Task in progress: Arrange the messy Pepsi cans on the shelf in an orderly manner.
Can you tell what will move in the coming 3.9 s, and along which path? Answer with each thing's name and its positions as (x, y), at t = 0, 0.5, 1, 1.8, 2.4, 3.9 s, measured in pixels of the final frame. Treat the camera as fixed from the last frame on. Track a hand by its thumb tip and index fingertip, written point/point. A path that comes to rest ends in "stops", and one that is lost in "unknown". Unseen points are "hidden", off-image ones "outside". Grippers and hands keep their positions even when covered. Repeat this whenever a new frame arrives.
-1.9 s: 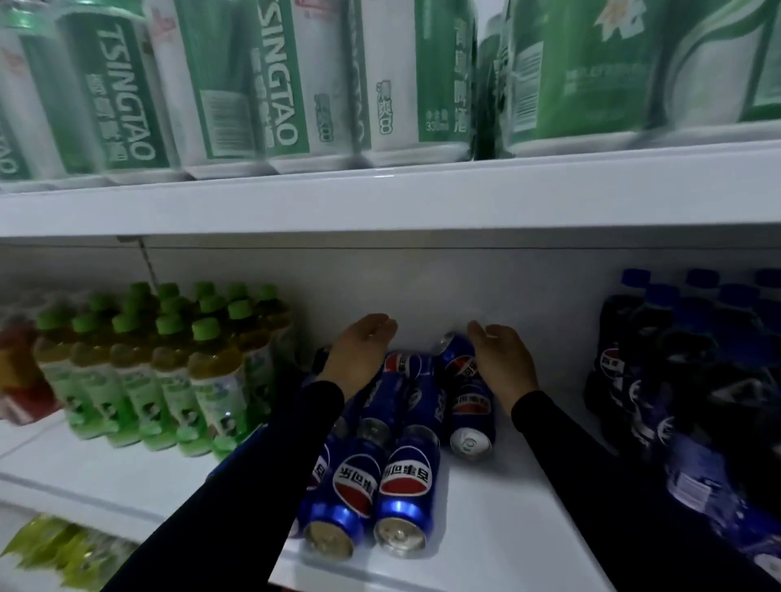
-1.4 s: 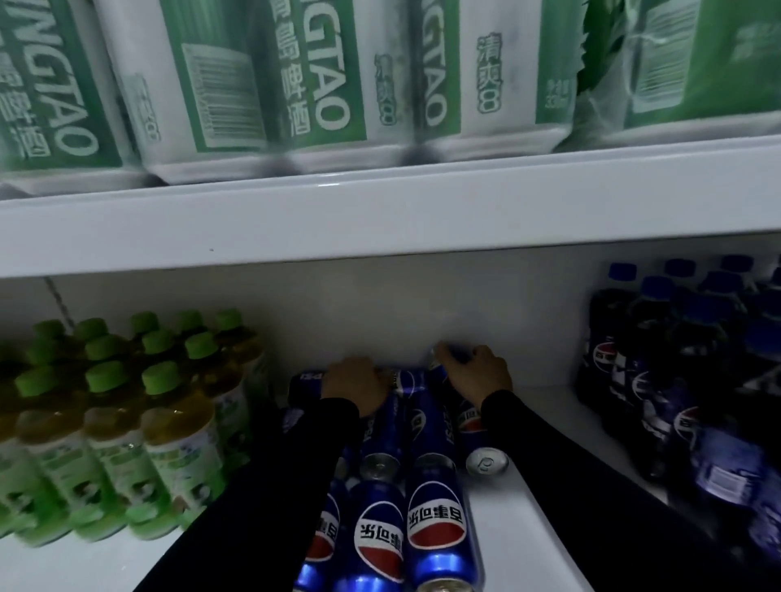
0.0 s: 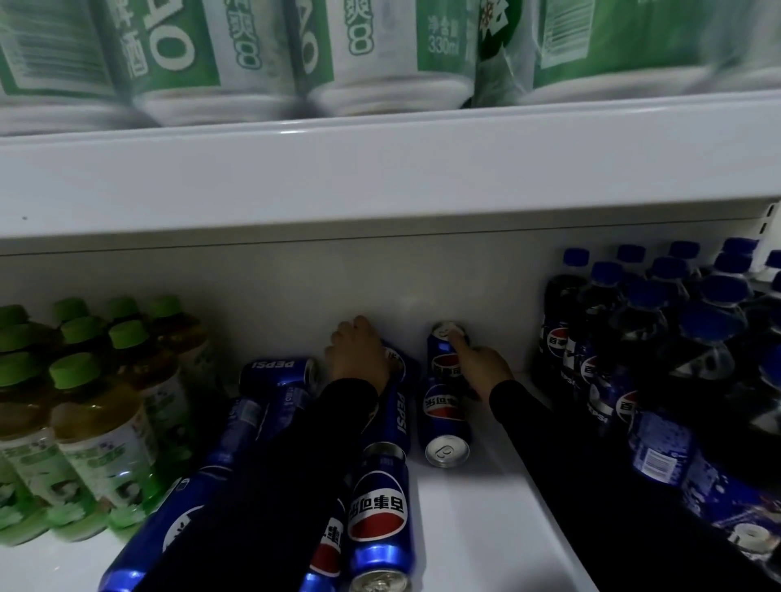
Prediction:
blue Pepsi can: (388, 366) (406, 353) stops
blue Pepsi can: (278, 375) (278, 375) (278, 375) (265, 375) (306, 370) (357, 360)
left hand: (394, 364)/(357, 330) (404, 361)/(409, 329) (409, 364)/(399, 334) (312, 333)/(300, 343) (322, 361)/(283, 349) (376, 362)/(363, 367)
right hand: (451, 330)/(450, 362) (450, 326)/(443, 353) (452, 325)/(439, 353) (446, 326)/(457, 318) (415, 352)/(412, 327) (426, 363)/(451, 338)

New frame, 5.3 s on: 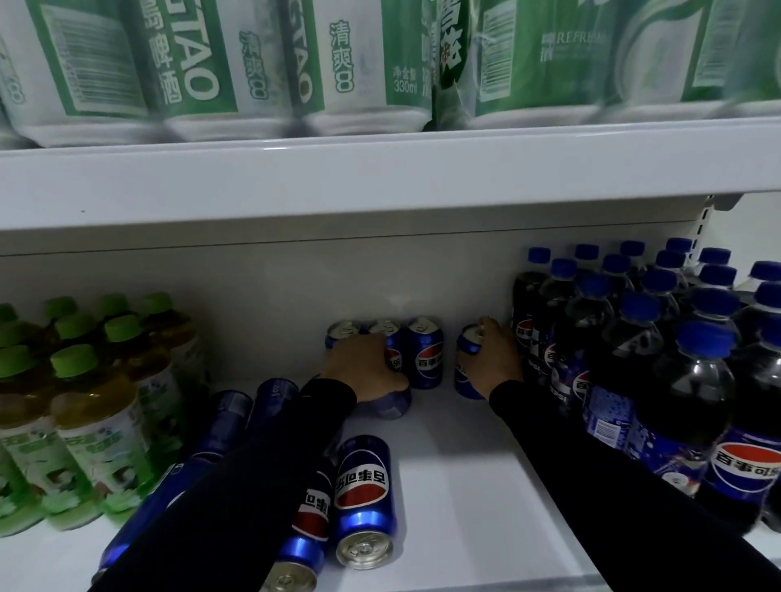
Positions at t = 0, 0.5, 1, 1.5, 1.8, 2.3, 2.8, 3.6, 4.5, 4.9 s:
blue Pepsi can: (472, 363) (471, 356) (461, 347) (463, 344) (463, 341) (455, 341) stops
blue Pepsi can: (389, 393) (399, 382) (398, 377) (417, 377) (429, 374) (422, 378) stops
blue Pepsi can: (314, 402) (314, 402) (314, 402) (314, 402) (314, 402) (314, 402) (308, 411) (328, 398) (483, 353) (473, 371)
blue Pepsi can: (272, 405) (272, 405) (272, 405) (272, 405) (272, 405) (274, 405) (275, 405) (284, 400) (378, 383) (386, 384)
left hand: (404, 379)/(386, 357) (416, 375)/(408, 336) (415, 373)/(394, 326) (437, 372)/(415, 346) (453, 369)/(423, 336) (320, 365)/(303, 353) (296, 403)/(288, 405) (314, 385)/(291, 364) (399, 358)/(376, 350) (408, 362)/(393, 353)
right hand: (457, 357)/(475, 332) (458, 373)/(490, 320) (448, 364)/(475, 316) (448, 369)/(491, 317) (468, 343)/(478, 327) (349, 348)/(363, 363) (307, 417)/(325, 414) (331, 368)/(356, 353) (468, 341)/(488, 326) (463, 366)/(472, 348)

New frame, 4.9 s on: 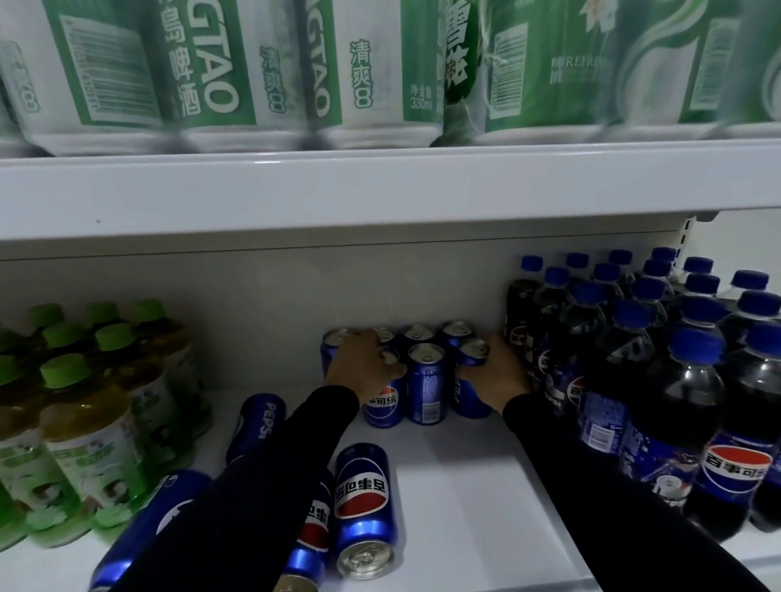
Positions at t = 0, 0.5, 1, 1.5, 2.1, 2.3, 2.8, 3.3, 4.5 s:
blue Pepsi can: (256, 427) (256, 427) (256, 427) (263, 422) (336, 396) (340, 395) (333, 394) stops
blue Pepsi can: (362, 508) (362, 508) (362, 508) (362, 508) (362, 508) (362, 508) (362, 508) (362, 508) (437, 450)
blue Pepsi can: (311, 529) (311, 529) (311, 529) (311, 529) (311, 529) (311, 529) (311, 529) (311, 529) (353, 455)
left hand: (405, 369)/(389, 359) (394, 386)/(374, 363) (378, 380)/(366, 360) (277, 452)/(253, 387) (355, 384)/(333, 347) (360, 385)/(338, 338) (334, 369)/(308, 329) (312, 415)/(305, 380) (382, 427)/(366, 433)
right hand: (459, 372)/(468, 354) (451, 398)/(474, 360) (459, 360)/(470, 345) (419, 345)/(413, 334) (421, 353)/(417, 349) (420, 351)/(416, 349) (415, 347)/(417, 345) (364, 389)/(362, 370) (427, 411)/(435, 444)

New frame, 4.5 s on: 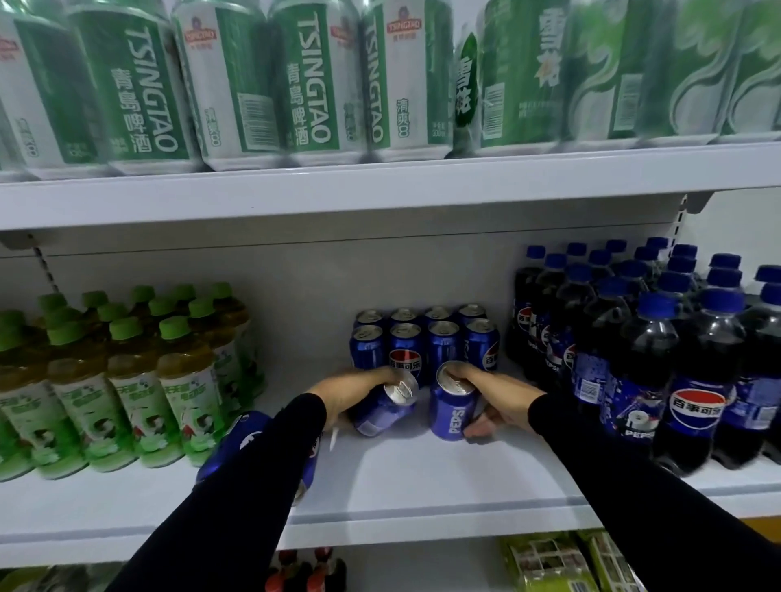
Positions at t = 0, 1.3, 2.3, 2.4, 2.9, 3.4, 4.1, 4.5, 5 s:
blue Pepsi can: (453, 402) (483, 384) (486, 369) (494, 372) stops
blue Pepsi can: (384, 404) (430, 383) (452, 373) (431, 369) (442, 367) stops
blue Pepsi can: (307, 464) (307, 464) (307, 464) (307, 464) (290, 454) (350, 410) (367, 399) (372, 397) (400, 384)
blue Pepsi can: (234, 448) (234, 448) (234, 448) (234, 448) (240, 457) (300, 420) (324, 397) (328, 395) (365, 387)
left hand: (408, 378)/(395, 388) (452, 397)/(425, 371) (429, 377)/(428, 377) (389, 366)/(391, 375) (261, 459)/(238, 428) (308, 420)/(293, 403) (347, 395)/(329, 354) (367, 405)/(329, 350) (388, 388)/(363, 346)
right hand: (444, 367)/(451, 397) (467, 392)/(485, 358) (458, 345)/(466, 332) (408, 365)/(413, 356) (273, 495)/(268, 435) (355, 377)/(350, 387) (347, 405)/(373, 364) (363, 405)/(385, 352) (408, 397)/(416, 358)

